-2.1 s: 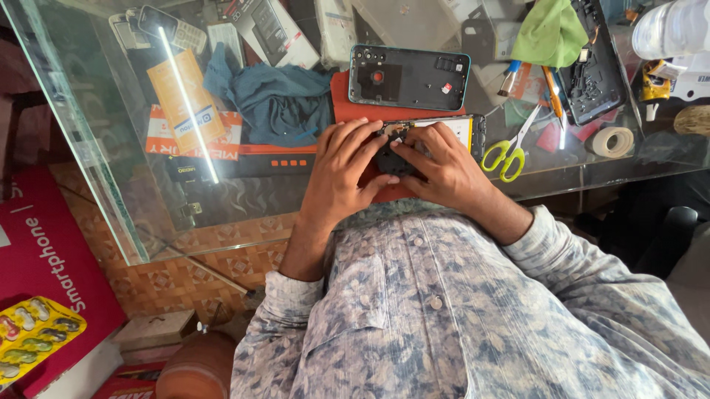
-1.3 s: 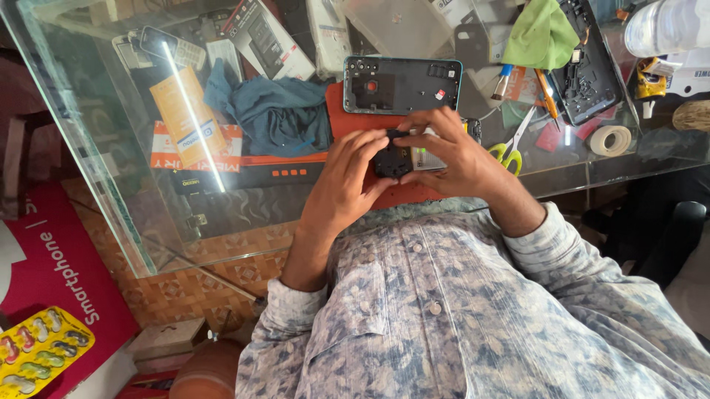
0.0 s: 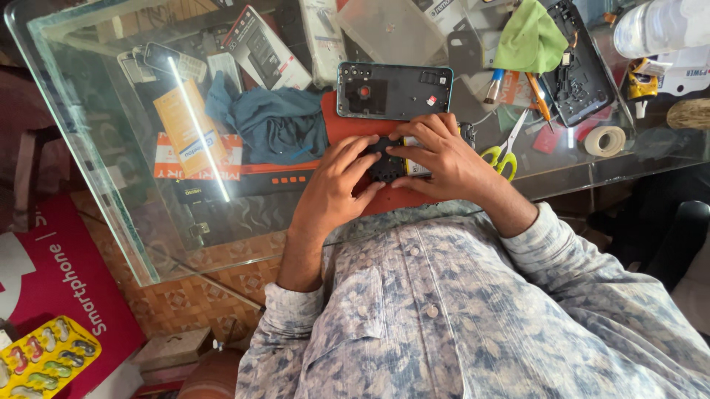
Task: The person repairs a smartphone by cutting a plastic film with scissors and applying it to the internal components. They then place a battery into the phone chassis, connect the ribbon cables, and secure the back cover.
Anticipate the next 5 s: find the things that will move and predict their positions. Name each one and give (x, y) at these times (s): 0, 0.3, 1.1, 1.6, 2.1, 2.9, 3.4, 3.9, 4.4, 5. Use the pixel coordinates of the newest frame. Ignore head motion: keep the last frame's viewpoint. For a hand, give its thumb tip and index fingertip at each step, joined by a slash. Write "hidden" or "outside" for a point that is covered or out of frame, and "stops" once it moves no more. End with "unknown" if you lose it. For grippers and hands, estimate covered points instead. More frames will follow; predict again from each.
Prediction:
left hand: (381, 187)/(376, 158) (381, 187)/(377, 161) (387, 183)/(385, 167) (372, 170)/(364, 142) (377, 173)/(370, 155) (413, 110)/(404, 117) (408, 109)/(406, 104) (405, 105)/(402, 109) (412, 115)/(406, 110) (368, 149)/(360, 140)
right hand: (397, 188)/(391, 153) (397, 187)/(396, 162) (402, 187)/(400, 152) (393, 184)/(381, 141) (394, 186)/(387, 144) (569, 123)/(574, 116) (544, 97)/(547, 86) (557, 107)/(561, 105) (537, 134)/(531, 134) (514, 119)/(513, 111)

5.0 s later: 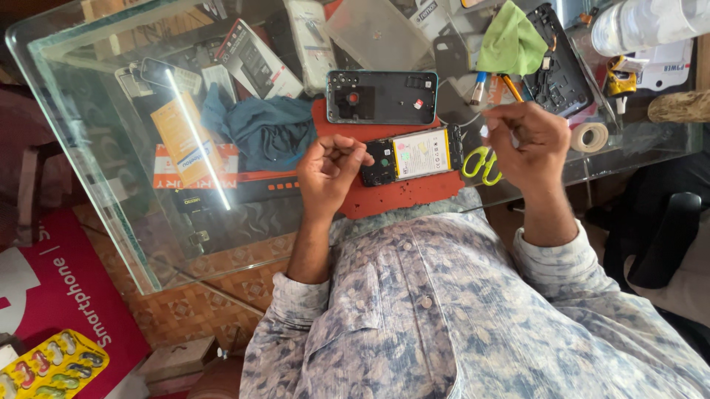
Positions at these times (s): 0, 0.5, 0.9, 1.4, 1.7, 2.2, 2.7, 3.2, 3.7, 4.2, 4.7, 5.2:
orange precision screwdriver: (511, 88) (511, 88) (514, 104) (516, 123) (428, 195) (428, 196) (419, 197) (419, 194) (417, 192) (413, 193) (402, 181) (400, 178)
left hand: (358, 153)/(351, 145) (362, 160)/(353, 148) (373, 167)/(359, 153) (371, 175)/(349, 165) (388, 193)/(357, 185) (391, 191)/(358, 184) (389, 186)/(358, 181) (390, 181)/(356, 173) (390, 180)/(356, 173) (390, 180)/(357, 173) (397, 183)/(366, 164) (383, 182)/(373, 162)
right hand: (496, 120)/(494, 113) (518, 90)/(520, 79) (495, 104)/(506, 89) (512, 124)/(533, 105) (433, 194)/(471, 190) (431, 200)/(470, 196) (410, 196)/(437, 192) (411, 192)/(443, 191) (408, 192)/(437, 189) (406, 193)/(429, 192) (405, 183)/(410, 177) (406, 179)/(409, 171)

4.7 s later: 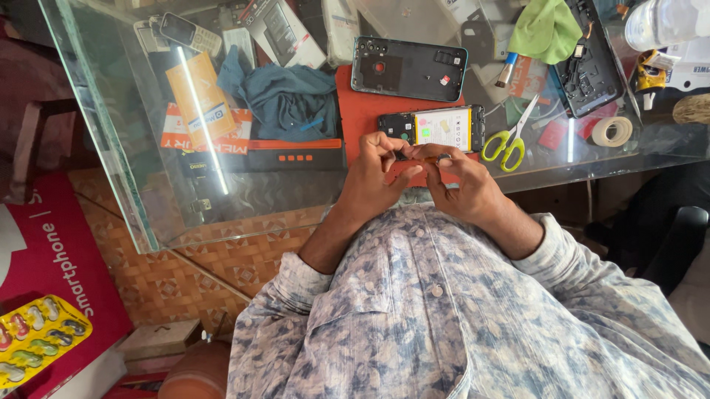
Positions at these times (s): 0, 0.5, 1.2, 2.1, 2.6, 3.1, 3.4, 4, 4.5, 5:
orange precision screwdriver: (428, 160) (425, 158) (417, 155) (432, 152) (423, 163) (425, 157) (427, 158) (469, 140) (462, 136) (431, 150)
left hand: (415, 167)/(386, 145) (400, 166)/(394, 143) (400, 157)/(398, 132) (401, 152)/(401, 135) (392, 156)/(398, 131) (381, 129)/(377, 120) (378, 124)/(382, 119) (424, 82)/(423, 85) (384, 126)/(374, 117) (396, 154)/(374, 139)
right hand: (427, 165)/(438, 156) (427, 163)/(435, 151) (420, 165)/(425, 149) (423, 158)/(443, 140) (424, 171)/(420, 157) (426, 160)/(417, 148) (420, 167)/(432, 147) (460, 145)/(493, 135) (457, 142)/(494, 133) (426, 157)/(465, 151)

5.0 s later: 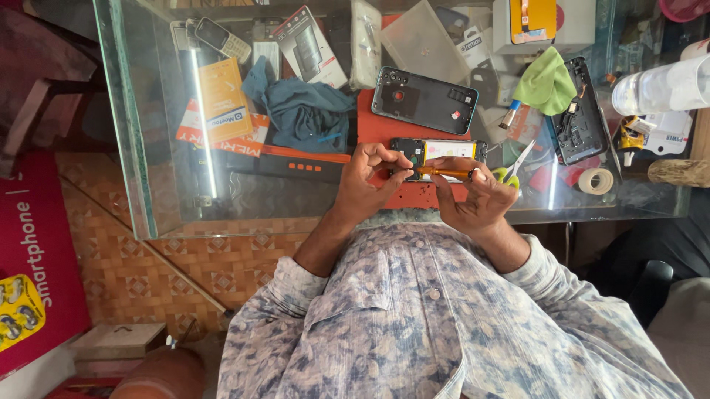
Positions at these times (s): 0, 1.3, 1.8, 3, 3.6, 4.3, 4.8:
orange precision screwdriver: (444, 172) (428, 179) (410, 155) (410, 152) (400, 161) (411, 149) (424, 143)
left hand: (405, 173)/(388, 156) (402, 168)/(381, 151) (391, 154)/(375, 142) (392, 156)/(378, 144) (386, 155)/(377, 146) (396, 152)/(386, 148) (396, 146)/(386, 140)
right hand: (437, 178)/(478, 175) (422, 179)/(442, 179) (412, 161)/(418, 148) (412, 159)/(420, 144) (397, 168)/(397, 154) (400, 162)/(410, 144) (408, 151)/(433, 132)

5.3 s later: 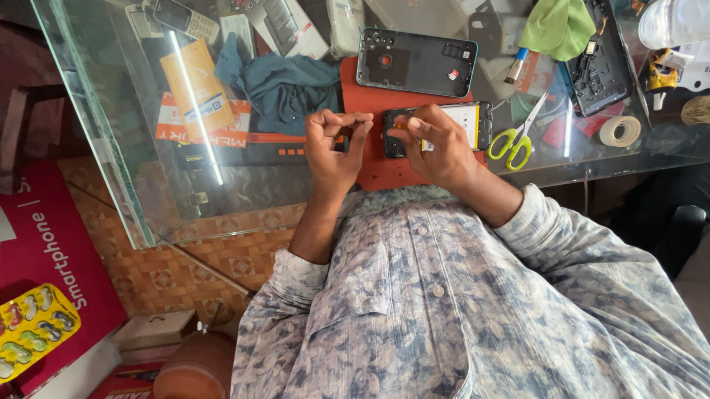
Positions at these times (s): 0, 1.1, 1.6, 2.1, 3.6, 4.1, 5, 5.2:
orange precision screwdriver: (404, 124) (403, 128) (421, 141) (418, 146) (433, 112) (427, 109) (436, 110) (426, 112)
left hand: (366, 124)/(340, 121) (372, 132)/(335, 121) (392, 142)/(354, 129) (391, 139)/(359, 129) (391, 129)/(398, 107) (436, 69)/(442, 58) (416, 60)/(411, 56) (384, 105)/(380, 103)
right hand: (396, 132)/(411, 110) (402, 133)/(407, 112) (413, 147)/(451, 130) (407, 148)/(436, 140) (427, 121)/(438, 102) (420, 128)/(428, 108) (421, 118)/(449, 100) (417, 127)/(445, 100)

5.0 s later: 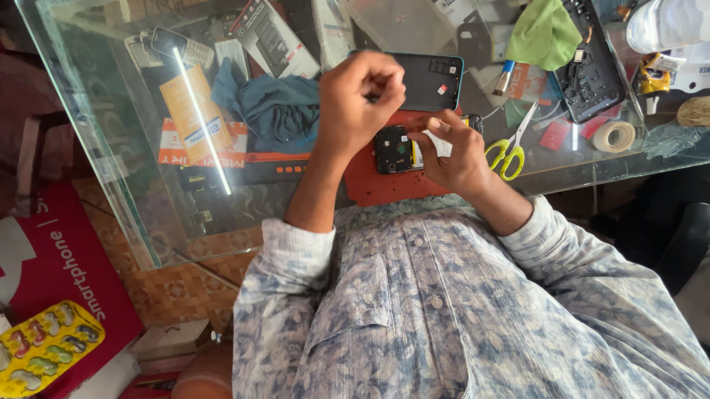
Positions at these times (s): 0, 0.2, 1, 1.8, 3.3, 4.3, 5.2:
orange precision screwdriver: (422, 126) (413, 128) (437, 155) (416, 149) (425, 144) (413, 184) (385, 157)
left hand: (400, 78)/(394, 74) (372, 121)/(368, 120) (397, 165)/(372, 151) (389, 161)/(388, 139) (399, 91)/(388, 82) (387, 182)/(355, 169) (363, 181)/(352, 155)
right hand: (409, 133)/(433, 117) (405, 142)/(428, 117) (420, 163)/(469, 145) (420, 156)/(422, 145) (418, 151)/(425, 127) (405, 187)/(431, 184) (393, 163)/(388, 150)

